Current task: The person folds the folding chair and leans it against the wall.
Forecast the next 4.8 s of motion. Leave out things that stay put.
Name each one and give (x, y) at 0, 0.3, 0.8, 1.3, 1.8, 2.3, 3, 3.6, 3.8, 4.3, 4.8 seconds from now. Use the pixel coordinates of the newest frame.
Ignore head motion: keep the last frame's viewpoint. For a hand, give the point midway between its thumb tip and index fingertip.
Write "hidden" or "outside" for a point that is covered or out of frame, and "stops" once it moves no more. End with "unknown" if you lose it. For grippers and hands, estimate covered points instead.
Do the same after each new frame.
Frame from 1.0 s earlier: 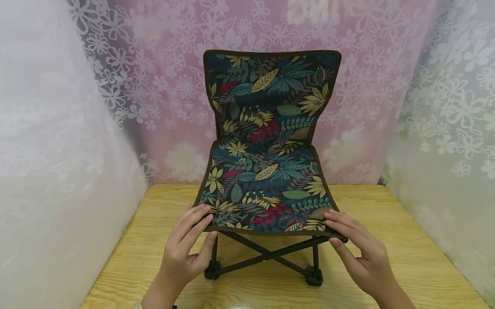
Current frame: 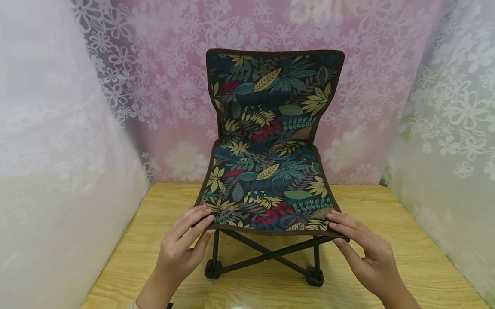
left hand: (219, 223) (219, 222) (220, 219) (222, 215) (223, 212) (225, 211) (228, 208) (229, 205) (230, 204) (230, 200) (231, 197)
right hand: (337, 230) (336, 229) (335, 227) (333, 224) (332, 221) (333, 220) (332, 216) (330, 213) (330, 211) (328, 208) (326, 205)

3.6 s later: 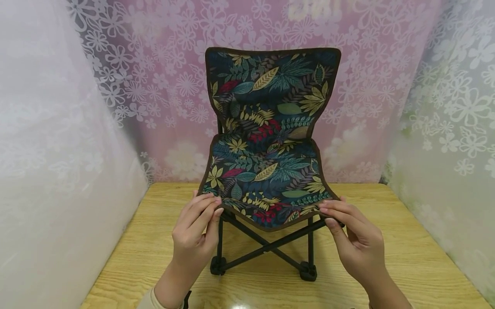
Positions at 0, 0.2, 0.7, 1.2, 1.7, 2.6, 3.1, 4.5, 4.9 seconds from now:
leaf-patterned folding chair: (268, 161) (267, 161) (267, 160) (265, 159) (264, 158) (263, 152) stops
left hand: (228, 206) (228, 205) (229, 202) (230, 199) (230, 194) (235, 183) (240, 181) (253, 171) (259, 169)
right hand: (327, 213) (327, 212) (326, 209) (323, 206) (321, 202) (313, 189) (310, 186) (294, 177) (291, 173)

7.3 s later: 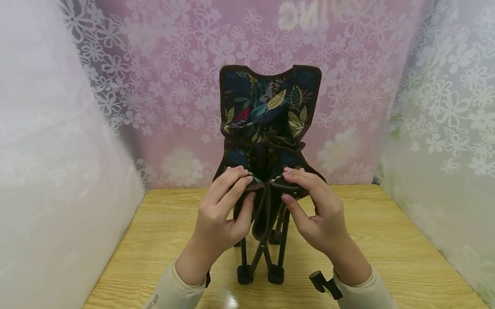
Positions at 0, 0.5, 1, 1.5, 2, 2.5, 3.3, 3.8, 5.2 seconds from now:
left hand: (258, 185) (259, 184) (260, 181) (263, 177) (262, 176) (262, 176) (262, 175) (261, 176) (250, 178)
right hand: (290, 186) (292, 187) (286, 184) (280, 181) (277, 178) (279, 178) (279, 179) (280, 179) (291, 176)

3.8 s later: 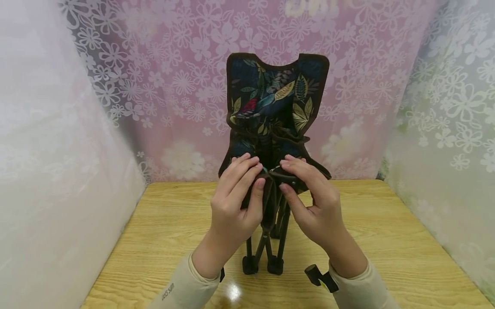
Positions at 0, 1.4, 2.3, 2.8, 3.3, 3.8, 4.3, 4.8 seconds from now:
left hand: (268, 173) (257, 175) (252, 184) (251, 189) (247, 193) (253, 207) (259, 216) (257, 227)
right hand: (288, 176) (300, 173) (306, 181) (311, 188) (311, 195) (306, 207) (300, 215) (297, 218)

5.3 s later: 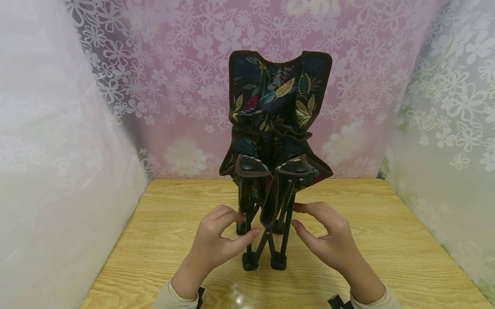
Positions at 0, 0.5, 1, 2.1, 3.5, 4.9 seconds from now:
right hand: (299, 215) (293, 224) (290, 227) (288, 236) (288, 241) (289, 242)

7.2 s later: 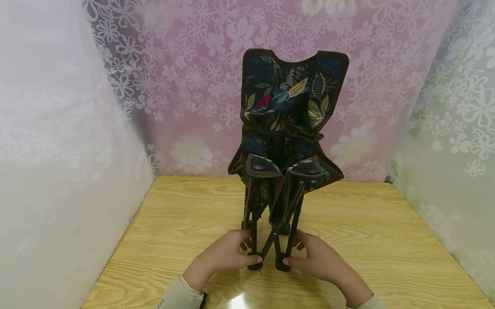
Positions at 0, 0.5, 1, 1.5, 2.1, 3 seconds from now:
left hand: (265, 249) (264, 252) (263, 254) (262, 255) (262, 257) (261, 263)
right hand: (288, 246) (287, 249) (290, 255) (290, 258) (290, 262) (285, 262)

